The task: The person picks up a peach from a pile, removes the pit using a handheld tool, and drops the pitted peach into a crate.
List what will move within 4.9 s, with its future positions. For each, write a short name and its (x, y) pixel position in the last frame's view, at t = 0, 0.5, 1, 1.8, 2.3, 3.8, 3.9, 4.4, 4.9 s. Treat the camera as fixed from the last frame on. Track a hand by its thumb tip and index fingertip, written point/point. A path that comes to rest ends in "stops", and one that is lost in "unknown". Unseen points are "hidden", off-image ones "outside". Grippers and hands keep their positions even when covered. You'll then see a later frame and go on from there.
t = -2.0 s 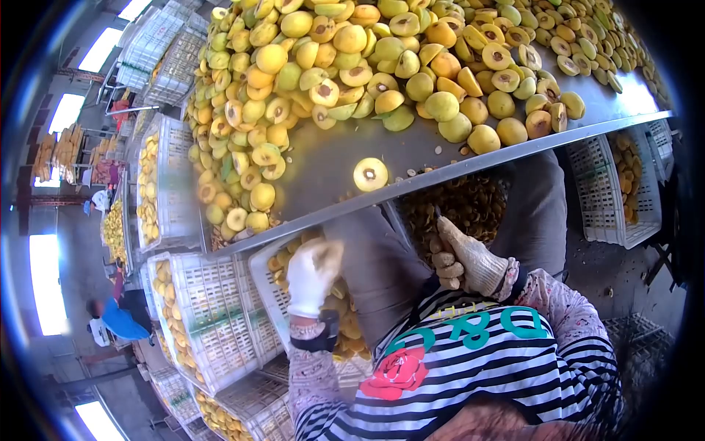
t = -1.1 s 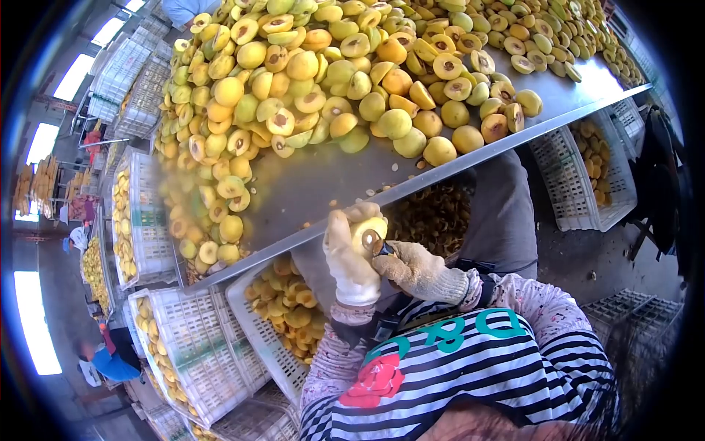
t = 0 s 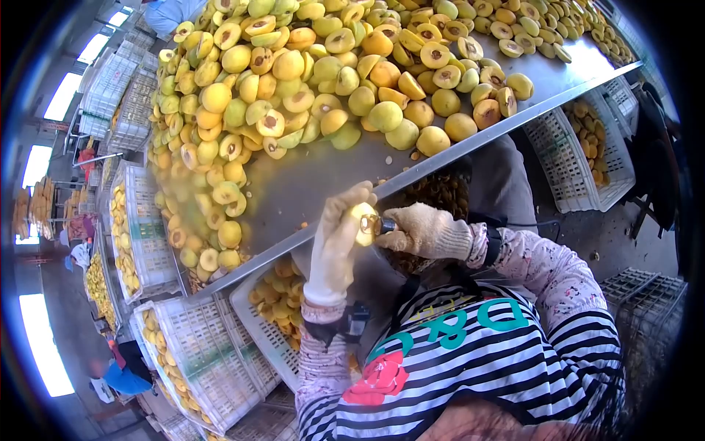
metal loop pitting tool: (381, 225) (379, 237) (378, 225) (382, 253) (387, 263) (401, 221) (405, 217) (375, 238) (372, 265)
yellow peach half: (363, 224) (356, 237) (356, 232) (377, 234) (384, 241) hidden hidden hidden hidden
yellow peach half: hidden hidden hidden hidden hidden hidden (336, 180) (357, 231) (370, 246)
left hand: (356, 211)/(363, 191) (340, 224)/(358, 208) (352, 228)/(358, 208) (366, 215)/(388, 221) (375, 213)/(396, 232) (351, 175)/(355, 156) (338, 186)/(342, 163) (324, 221)/(358, 204) (365, 221)/(390, 239)
right hand: (379, 245)/(383, 229) (379, 255)/(383, 238) (385, 242)/(396, 223) (385, 249)/(400, 284) (395, 260)/(408, 291) (402, 237)/(411, 250) (403, 234)/(408, 244) (367, 254)/(373, 257) (375, 268)/(396, 291)

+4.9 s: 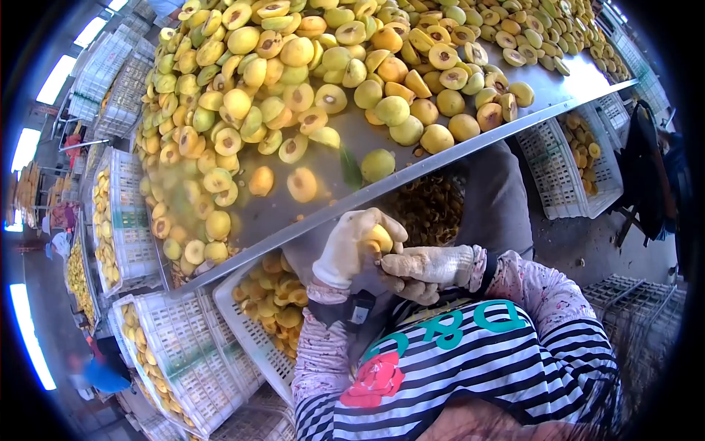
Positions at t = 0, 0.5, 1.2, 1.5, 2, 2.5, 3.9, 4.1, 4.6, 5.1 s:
metal loop pitting tool: (378, 259) (400, 223) (379, 239) (376, 237) (411, 255) (411, 221) (376, 219) (373, 227) (417, 227) (379, 251)
yellow peach half: (378, 238) (297, 289) hidden hidden hidden hidden hidden hidden hidden hidden
orange-yellow peach half: (302, 184) (302, 184) (364, 231) (363, 223) (414, 236) (309, 267) hidden hidden hidden hidden
orange peach half: (261, 181) (261, 181) (261, 181) (261, 181) (261, 181) (261, 181) (355, 230) (357, 232) (360, 237) (362, 241)
left hand: (375, 212)/(398, 233) (290, 233)/(291, 225) (338, 211)/(353, 203) (335, 210)/(358, 199) (413, 216)/(430, 216) (273, 205)/(283, 212) (335, 227)/(356, 205) (357, 231)/(361, 210) (333, 216)/(367, 210) (329, 229)/(363, 221)
right hand: (382, 262)/(401, 287) (407, 228)/(426, 258) (372, 253)/(375, 263) (366, 258)/(363, 256) (417, 261)/(442, 275) (418, 228)/(435, 258) (370, 238)/(378, 251) (374, 246)/(376, 250) (407, 250)/(409, 250) (374, 268)/(369, 254)

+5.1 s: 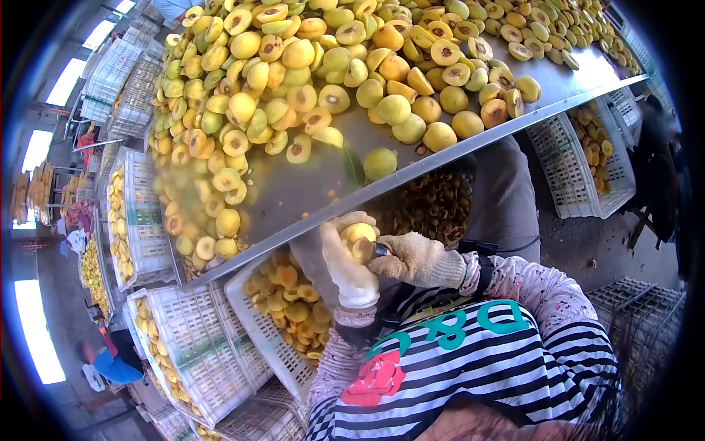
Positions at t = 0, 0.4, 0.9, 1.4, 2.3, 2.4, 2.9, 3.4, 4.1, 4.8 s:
metal loop pitting tool: (378, 249) (378, 243) (386, 242) (386, 253) (405, 260) (393, 247) (428, 210) (431, 222) (369, 245) (388, 248)
orange peach half: (359, 239) (359, 234) (375, 226) (383, 236) (375, 222) (359, 239) hidden hidden hidden hidden
green peach half: (380, 163) (380, 163) (380, 163) (380, 163) (380, 163) (380, 163) (380, 163) (370, 183) (352, 228) (383, 229)
left hand: (325, 228)/(360, 220) (327, 230)/(361, 215) (359, 208)/(381, 205) (370, 209)/(385, 188) (353, 191)/(366, 175) (333, 209)/(345, 193) (372, 180)/(362, 165) (352, 168)/(366, 150) (317, 213)/(331, 194) (380, 203)/(394, 194)
right hand: (371, 266)/(369, 252) (372, 260)/(376, 261) (378, 259)/(381, 263) (382, 265)/(400, 282) (425, 254)/(434, 290) (412, 252)/(422, 282) (434, 229)/(432, 217) (433, 239)/(426, 231) (358, 262)/(360, 255) (380, 258)/(397, 275)

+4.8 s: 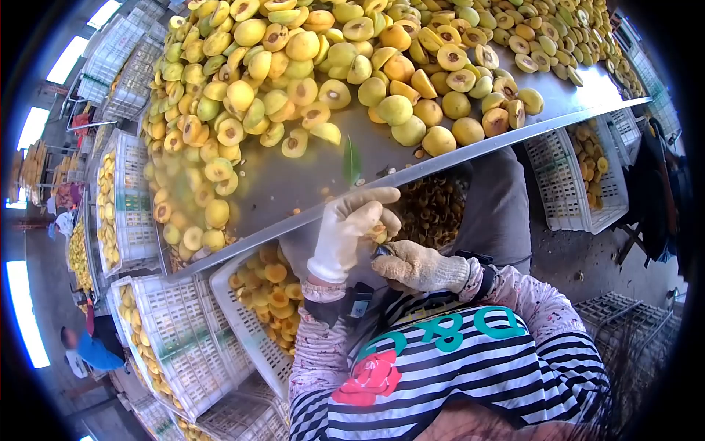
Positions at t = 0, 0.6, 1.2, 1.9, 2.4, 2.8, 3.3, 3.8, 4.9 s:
metal loop pitting tool: (381, 250) (412, 224) (419, 217) (389, 226) (369, 235) (375, 241) (382, 245) (381, 247) (424, 209)
pale yellow peach half: (325, 132) (325, 132) (325, 132) (347, 197) (353, 220) (368, 224) (375, 228) (384, 227) hidden
yellow-green peach half: hidden hidden hidden (363, 137) (363, 137) (363, 137) (363, 137) (363, 137) (368, 211)
green leaf: (351, 161) (351, 161) (351, 161) (351, 161) (351, 161) (351, 161) (351, 161) (351, 161) (419, 190)
left hand: (377, 205)/(391, 196) (364, 191)/(382, 179) (308, 253)/(305, 241) (339, 173)/(348, 171) (313, 200)/(359, 196) (354, 185)/(373, 178) (354, 196)/(368, 174) (363, 191)/(385, 172) (390, 205)/(374, 180)
right hand: (373, 261)/(389, 279) (429, 222)/(430, 261) (415, 238)/(414, 223) (391, 242)/(384, 240) (360, 254)/(361, 246) (370, 251)/(380, 266) (373, 257)/(386, 272) (397, 240)/(408, 280) (413, 229)/(407, 228)

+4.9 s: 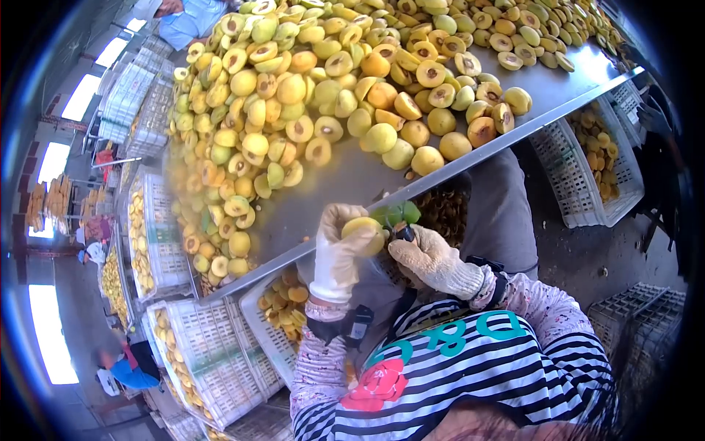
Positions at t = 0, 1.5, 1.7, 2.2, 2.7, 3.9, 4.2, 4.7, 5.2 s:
metal loop pitting tool: (402, 232) (379, 268) (376, 276) (392, 242) (390, 230) (364, 257) (382, 221) (365, 258) (372, 263)
yellow-green peach half: (362, 235) (376, 250) (378, 259) hidden hidden hidden hidden hidden hidden
pale green peach half: hidden hidden hidden hidden (287, 181) (343, 251) (362, 249) (347, 247) (352, 246)
green leaf: (397, 214) (399, 207) (420, 252) (349, 252) (341, 263) stops
left hand: (372, 230)/(356, 209) (352, 232)/(366, 215) (365, 235)/(383, 224) (314, 262)/(317, 249) (297, 193)/(289, 171) (328, 239)/(325, 213) (357, 255)/(349, 226) (316, 234)/(341, 222) (333, 235)/(354, 226)
right hand: (391, 251)/(389, 249) (368, 278)/(384, 290) (372, 277)/(393, 301) (393, 245)/(401, 275) (392, 238)/(399, 264) (358, 269)/(373, 289) (379, 236)/(387, 257) (352, 272)/(360, 277) (359, 280)/(360, 277)

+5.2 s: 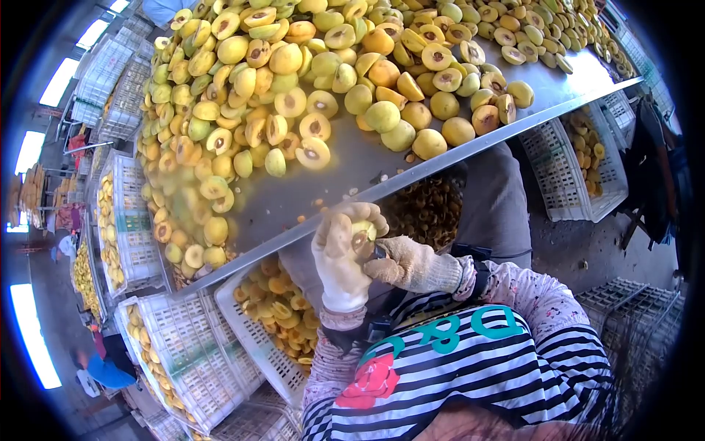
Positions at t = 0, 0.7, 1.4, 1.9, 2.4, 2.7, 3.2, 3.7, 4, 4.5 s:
metal loop pitting tool: (377, 251) (376, 269) (379, 236) (385, 236) hidden hidden hidden (383, 263) (506, 200) (575, 216)
pale green peach half: (362, 233) (369, 254) hidden hidden hidden hidden hidden hidden hidden hidden
left hand: (340, 219)/(363, 209) (362, 237)/(386, 217) (272, 287)/(275, 277) (290, 273)/(273, 257) (325, 346)/(315, 340) (270, 293)/(251, 284) (315, 351)/(300, 330) (318, 354)/(309, 348) (234, 248)/(224, 232) (540, 106)/(534, 84)
right hand: (365, 270)/(361, 267) (365, 284)/(384, 297) (383, 242)/(393, 266) (386, 240)/(394, 261) (399, 274)/(386, 248) (391, 268)/(387, 258) (368, 248)/(380, 265) (381, 285)/(396, 292) (488, 227)/(493, 247) (565, 223)/(563, 237)

